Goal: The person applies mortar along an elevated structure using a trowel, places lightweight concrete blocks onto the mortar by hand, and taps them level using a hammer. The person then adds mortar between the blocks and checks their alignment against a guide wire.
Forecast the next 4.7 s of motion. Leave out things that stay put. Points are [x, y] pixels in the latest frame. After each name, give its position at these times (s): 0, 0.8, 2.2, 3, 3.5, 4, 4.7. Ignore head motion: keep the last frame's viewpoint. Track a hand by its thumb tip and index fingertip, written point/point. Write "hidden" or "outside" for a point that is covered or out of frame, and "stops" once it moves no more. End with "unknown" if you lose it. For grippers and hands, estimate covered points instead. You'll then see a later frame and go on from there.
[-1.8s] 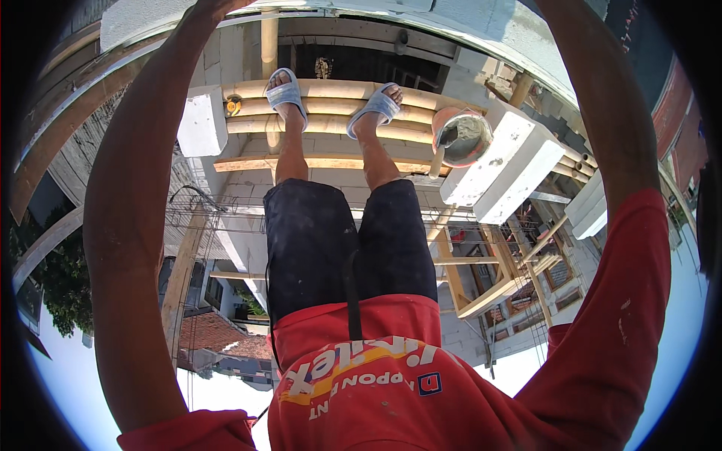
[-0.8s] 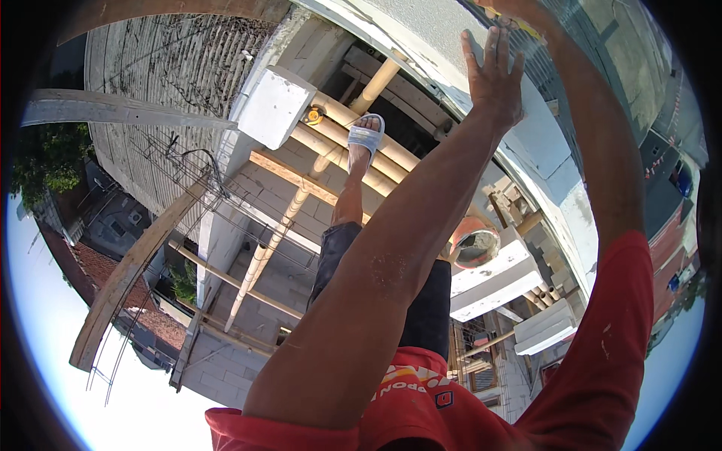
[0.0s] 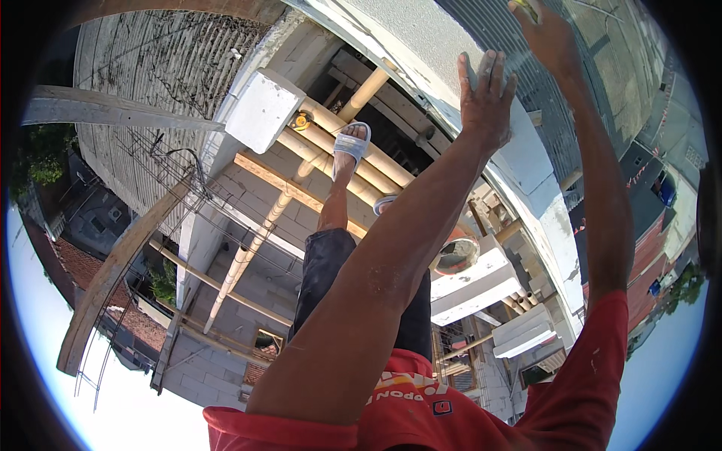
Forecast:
yellow-handled claw hammer: [523, 9] [472, 28] [540, 200] [532, 189] [533, 188] [530, 177] [580, 51]
left hand: [511, 126]/[514, 74] [515, 132]/[521, 84] [479, 103]/[482, 47] [473, 104]/[474, 43] [482, 113]/[477, 51] unknown
right hand: [520, 17]/[524, 11] [499, 64]/[500, 40] [530, 225]/[531, 221] [513, 218]/[525, 213] [514, 218]/[519, 214] [515, 209]/[525, 203] [579, 86]/[583, 79]

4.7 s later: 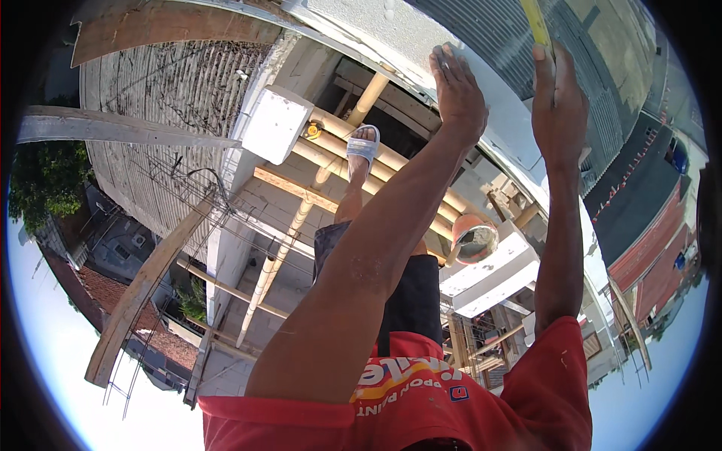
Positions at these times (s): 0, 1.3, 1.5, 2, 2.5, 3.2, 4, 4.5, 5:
yellow-handled claw hammer: [535, 20] outside outside outside [458, 17] [569, 208] [567, 195] stops
mortar trowel: [455, 253] [455, 253] [455, 253] [455, 253] [455, 253] [455, 253] [455, 253] [446, 238] [457, 249]
left hand: [485, 103]/[460, 56] [470, 105]/[458, 70] [470, 109]/[460, 73] [469, 109]/[461, 74] [472, 109]/[455, 74] [435, 81]/[401, 26] [433, 75]/[389, 20] [438, 64]/[406, 22] [421, 43]/[392, 18]
right hand: [538, 53]/[546, 46] [413, 21]/[428, 25] outside [405, 18]/[419, 21] [454, 53]/[448, 58] [566, 195]/[555, 198] [520, 229]/[515, 235] [439, 244]/[442, 254] [440, 264]/[443, 267]

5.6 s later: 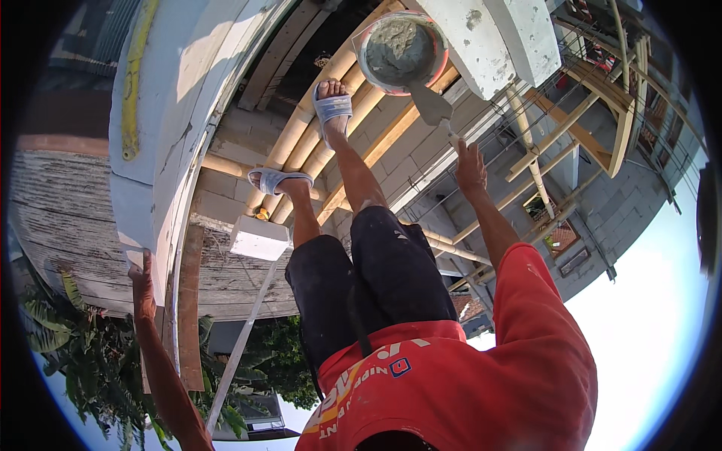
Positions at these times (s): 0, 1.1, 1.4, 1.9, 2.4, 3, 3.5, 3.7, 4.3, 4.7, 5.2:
mortar trowel: [439, 115] [398, 125] [317, 129] [207, 147] [198, 172] [232, 194] [149, 202] [131, 185] [131, 252] [125, 221] [153, 233]
left hand: [145, 252]/[142, 254] [158, 235]/[143, 252] [157, 230]/[145, 242] [147, 233]/[144, 233] [150, 225]/[144, 232] [164, 214]/[143, 230] [167, 208]/[146, 232] [167, 206]/[147, 231] unknown
right hand: [463, 158]/[460, 140] [418, 163]/[416, 172] [328, 168]/[331, 172] [194, 183]/[197, 182] [192, 221]/[193, 217] [270, 274]/[276, 242] [201, 249]/[168, 232] [172, 227]/[147, 205] [138, 305]/[154, 279] [122, 249]/[137, 248] [190, 276]/[169, 256]

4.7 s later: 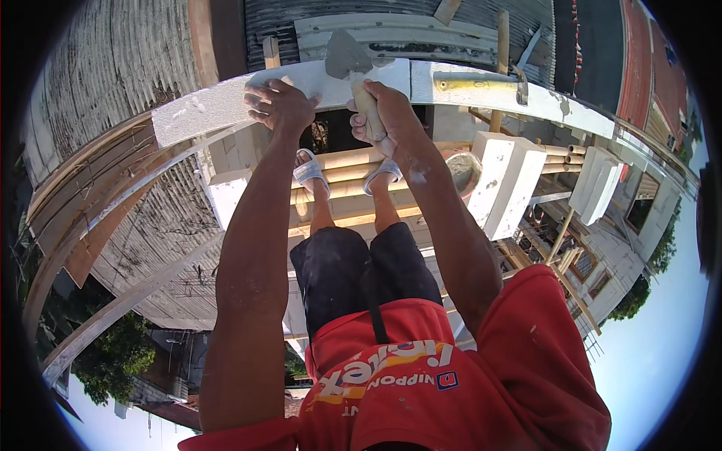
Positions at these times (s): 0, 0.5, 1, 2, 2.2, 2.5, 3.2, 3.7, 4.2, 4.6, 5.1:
mortar trowel: [354, 70] [340, 100] [382, 92] [359, 116] [363, 105] [387, 103] [378, 140] [451, 40] [336, 50] [222, 77] [205, 38]
right hand: [369, 79]/[357, 93] [338, 156]/[354, 128] [354, 145]/[379, 127] [359, 161]/[337, 166] [354, 154]/[341, 154] [376, 148]/[382, 142] [395, 181]/[387, 182] [462, 53]/[465, 52] [347, 54]/[346, 55] [240, 75]/[240, 72] [237, 33]/[249, 33]

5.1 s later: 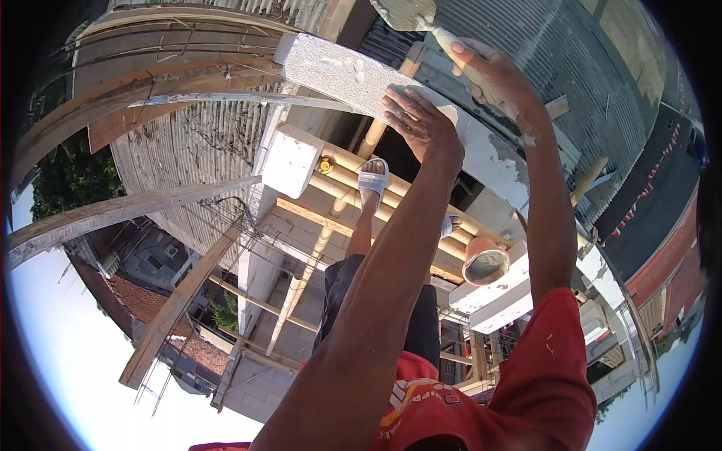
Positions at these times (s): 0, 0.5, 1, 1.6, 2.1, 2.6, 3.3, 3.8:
mortar trowel: [420, 20] [381, 92] [362, 131] [360, 108] [346, 135] [438, 239] [499, 211] [525, 179]
left hand: [450, 136]/[408, 91] [444, 124]/[412, 86] [453, 130]/[422, 93] [377, 176]/[376, 163] [451, 155]/[426, 107] [436, 136]/[409, 75] [432, 135]/[400, 71] [438, 134]/[403, 73]
right hand: [460, 53]/[453, 53] [497, 281]/[493, 280] [365, 168]/[374, 156] [354, 125]/[362, 111] [379, 169]/[387, 154] [427, 281]/[442, 269] [454, 238]/[478, 236] [498, 209]/[515, 198]

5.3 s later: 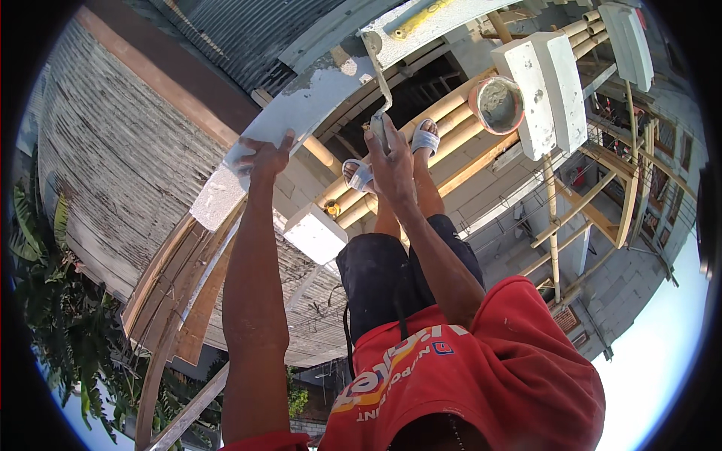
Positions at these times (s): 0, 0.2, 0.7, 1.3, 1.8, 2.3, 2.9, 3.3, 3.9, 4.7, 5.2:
mortar trowel: [380, 81] [379, 93] [369, 94] [354, 106] [347, 83] [348, 84] [359, 108] [358, 93] [323, 108] [517, 86] [504, 127]
right hand: [369, 136]/[385, 117] [369, 138]/[362, 132] [360, 123]/[343, 122] [355, 140]/[334, 144] [348, 119]/[332, 130] [340, 123]/[330, 134] [349, 138]/[330, 149] [346, 130]/[326, 144] [325, 149]/[314, 167] [517, 123]/[508, 124] [515, 149]/[513, 151]

